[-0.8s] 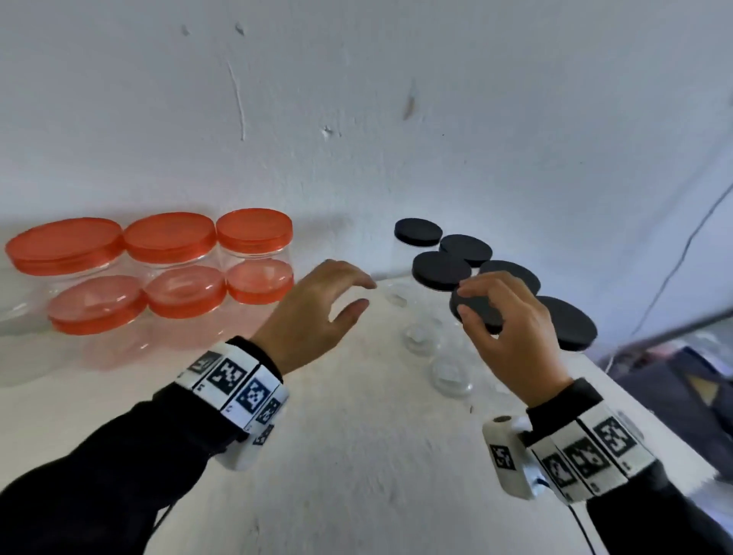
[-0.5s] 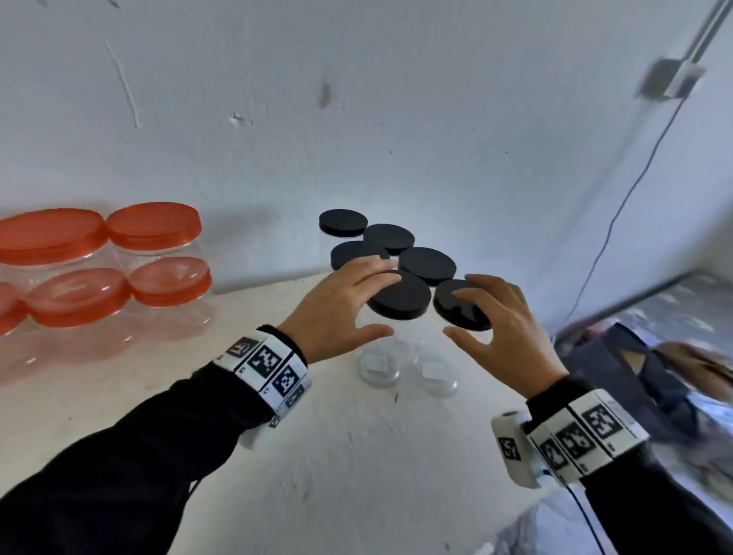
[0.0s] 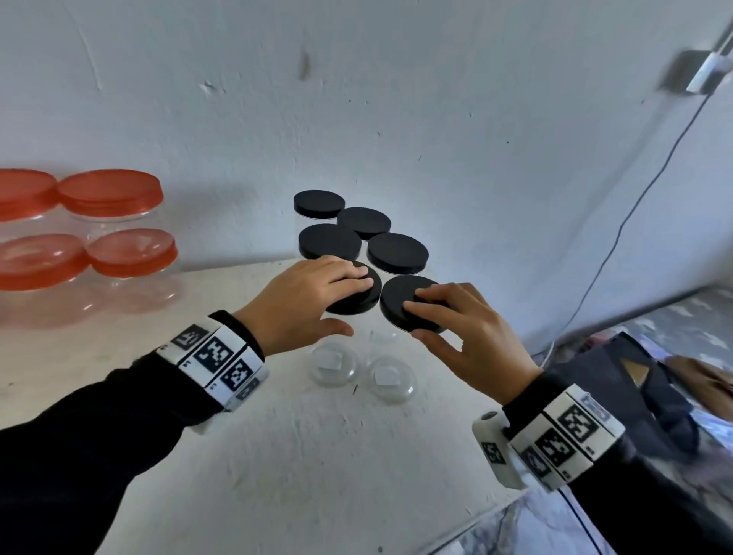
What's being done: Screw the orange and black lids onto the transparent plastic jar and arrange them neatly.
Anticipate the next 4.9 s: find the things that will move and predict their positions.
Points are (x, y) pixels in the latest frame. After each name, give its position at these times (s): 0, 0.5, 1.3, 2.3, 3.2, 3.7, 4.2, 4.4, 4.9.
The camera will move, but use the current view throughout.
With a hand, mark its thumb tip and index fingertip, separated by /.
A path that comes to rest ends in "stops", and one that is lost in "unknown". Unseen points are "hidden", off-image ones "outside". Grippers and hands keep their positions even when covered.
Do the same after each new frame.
clear jar with black lid: (342, 325) (182, 338) (105, 309) (102, 305) (103, 305) (103, 304) (98, 303) stops
clear jar with black lid: (402, 341) (281, 332) (202, 239) (185, 223) stops
clear jar with black lid: (328, 259) (328, 259) (328, 259) (328, 259) (250, 274) (251, 240) (247, 234) (245, 233) (249, 218)
left hand: (351, 333)/(365, 283) (189, 340)/(192, 286) (126, 303)/(102, 255) (125, 299)/(99, 248) (125, 301)/(101, 252) (126, 300)/(104, 251) (123, 292)/(106, 251) (133, 295)/(106, 251) (126, 286)/(107, 248)
right hand: (417, 327)/(405, 304) (292, 341)/(278, 296) (193, 240)/(200, 199) (239, 243)/(254, 208) (254, 284)/(244, 229) (253, 242)/(247, 193) (255, 234)/(247, 188) (254, 232)/(245, 188) (244, 232)/(243, 184)

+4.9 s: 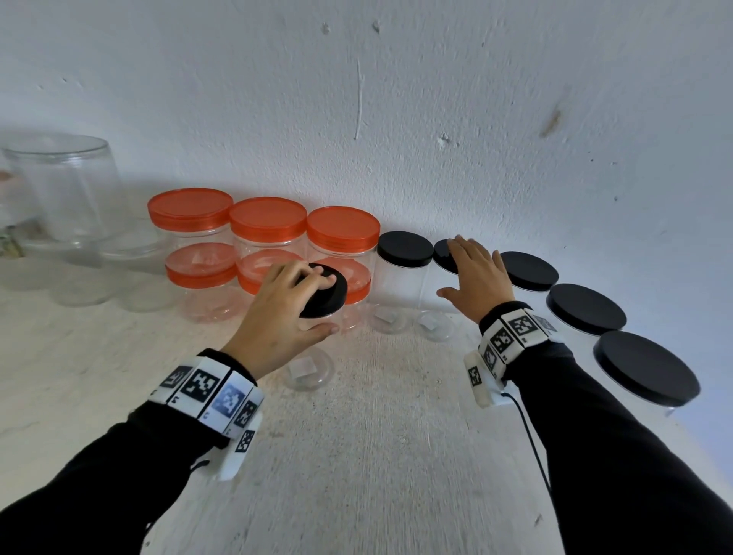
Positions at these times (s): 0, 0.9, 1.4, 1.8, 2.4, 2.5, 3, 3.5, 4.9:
clear jar with black lid: (314, 328) (385, 335) (385, 330) (394, 327) (398, 323) stops
clear jar with black lid: (622, 400) (605, 406) (466, 364) (454, 334) (454, 329) stops
clear jar with black lid: (567, 341) (567, 341) (567, 341) (567, 341) (567, 341) (567, 341) (567, 341) (592, 351) (610, 349)
left hand: (344, 326)/(332, 282) (395, 343)/(405, 287) (393, 343)/(406, 288) (404, 338)/(414, 283) (411, 329)/(420, 277) (413, 329)/(421, 276) (421, 327)/(425, 272) (466, 313)/(465, 288) (462, 313)/(466, 286)
right hand: (439, 285)/(451, 237) (606, 385)/(625, 365) (467, 390)/(474, 329) (456, 355)/(463, 299) (457, 344)/(462, 292) (457, 343)/(463, 292) (482, 311)/(491, 278) (582, 327)/(597, 295) (499, 275)/(511, 251)

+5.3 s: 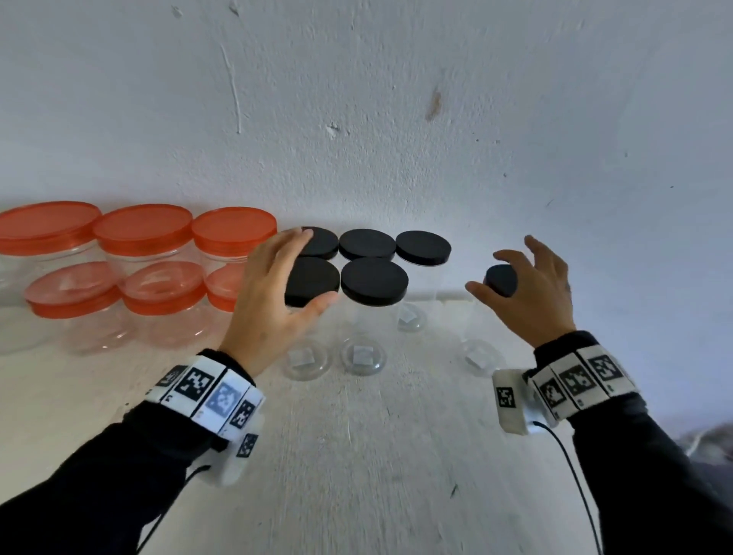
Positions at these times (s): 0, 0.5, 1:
clear jar with black lid: (496, 320) (457, 324) (427, 318)
left hand: (334, 290)/(309, 231) (322, 331)/(279, 282) (323, 327)/(289, 281)
right hand: (470, 286)/(498, 253) (454, 321)/(497, 278) (424, 317)/(456, 284)

